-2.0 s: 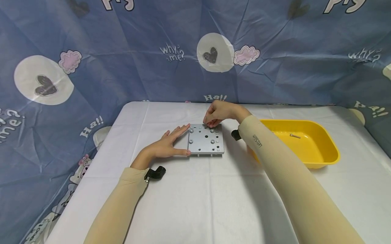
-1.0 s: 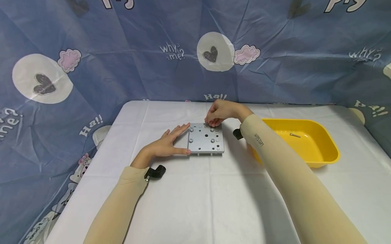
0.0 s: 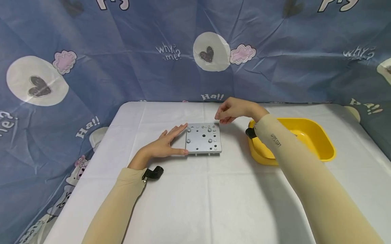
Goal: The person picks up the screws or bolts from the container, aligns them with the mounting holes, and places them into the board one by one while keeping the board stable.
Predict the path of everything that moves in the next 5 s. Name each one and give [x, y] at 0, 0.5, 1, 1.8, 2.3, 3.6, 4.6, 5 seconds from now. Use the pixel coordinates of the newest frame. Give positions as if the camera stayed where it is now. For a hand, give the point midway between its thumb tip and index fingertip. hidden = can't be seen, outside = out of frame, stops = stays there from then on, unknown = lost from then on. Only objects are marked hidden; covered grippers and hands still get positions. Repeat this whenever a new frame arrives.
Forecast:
thin silver screw: [292, 134] [292, 134] [292, 134] [292, 134] [292, 134] [284, 141] [284, 137] [284, 136]
right hand: [213, 119] [225, 116] [239, 113] [269, 113] [277, 120] [280, 139] [283, 139] [284, 139]

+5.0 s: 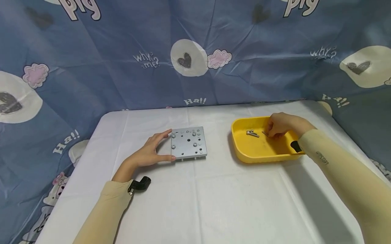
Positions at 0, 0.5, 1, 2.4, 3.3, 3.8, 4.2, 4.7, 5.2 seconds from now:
thin silver screw: [265, 134] [264, 135] [268, 137] [268, 136] [268, 136] [268, 136] [267, 133] [265, 126] [256, 118]
right hand: [266, 137] [266, 138] [270, 137] [270, 138] [270, 138] [269, 136] [268, 131] [263, 125] [254, 118]

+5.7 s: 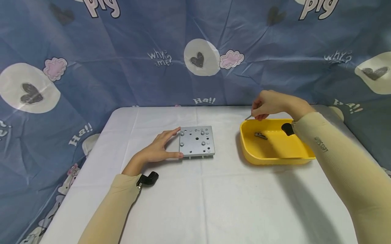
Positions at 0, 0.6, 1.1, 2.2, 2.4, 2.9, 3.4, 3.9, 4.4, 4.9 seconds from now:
thin silver screw: [249, 117] [227, 117] [210, 121] [188, 127] [185, 127] [184, 127] [184, 128] stops
right hand: [249, 117] [229, 116] [211, 119] [187, 124] [184, 124] [181, 124] [180, 125] [181, 125] [183, 124] [189, 125]

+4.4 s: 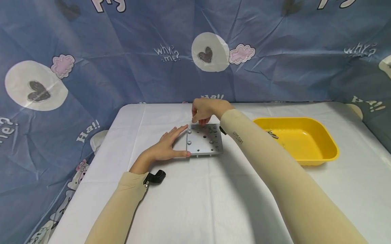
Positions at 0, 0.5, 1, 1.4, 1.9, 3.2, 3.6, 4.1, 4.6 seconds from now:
right hand: [190, 122] [196, 123] [207, 122] [218, 123] [235, 122] [266, 132] [269, 133] [270, 137] [271, 137]

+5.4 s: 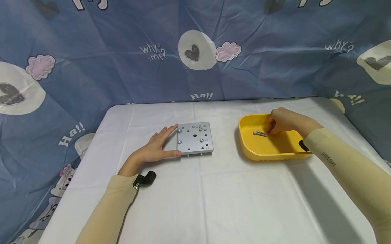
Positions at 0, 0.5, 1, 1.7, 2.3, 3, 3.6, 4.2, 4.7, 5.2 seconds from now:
short silver screw: [268, 133] [269, 132] [269, 131] [267, 130] [264, 127] [251, 120] [238, 113] [222, 113] [213, 115] [201, 121]
right hand: [265, 134] [268, 134] [269, 132] [266, 131] [261, 127] [248, 119] [234, 113] [219, 113] [210, 114] [198, 119]

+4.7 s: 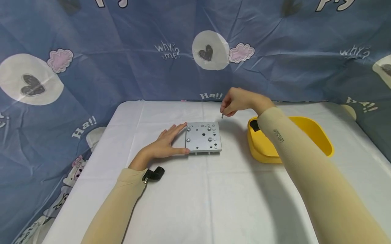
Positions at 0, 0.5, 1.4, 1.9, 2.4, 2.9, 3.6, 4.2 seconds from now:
short silver screw: [222, 115] [210, 120] [199, 127] stops
right hand: [219, 114] [208, 118] [196, 125] stops

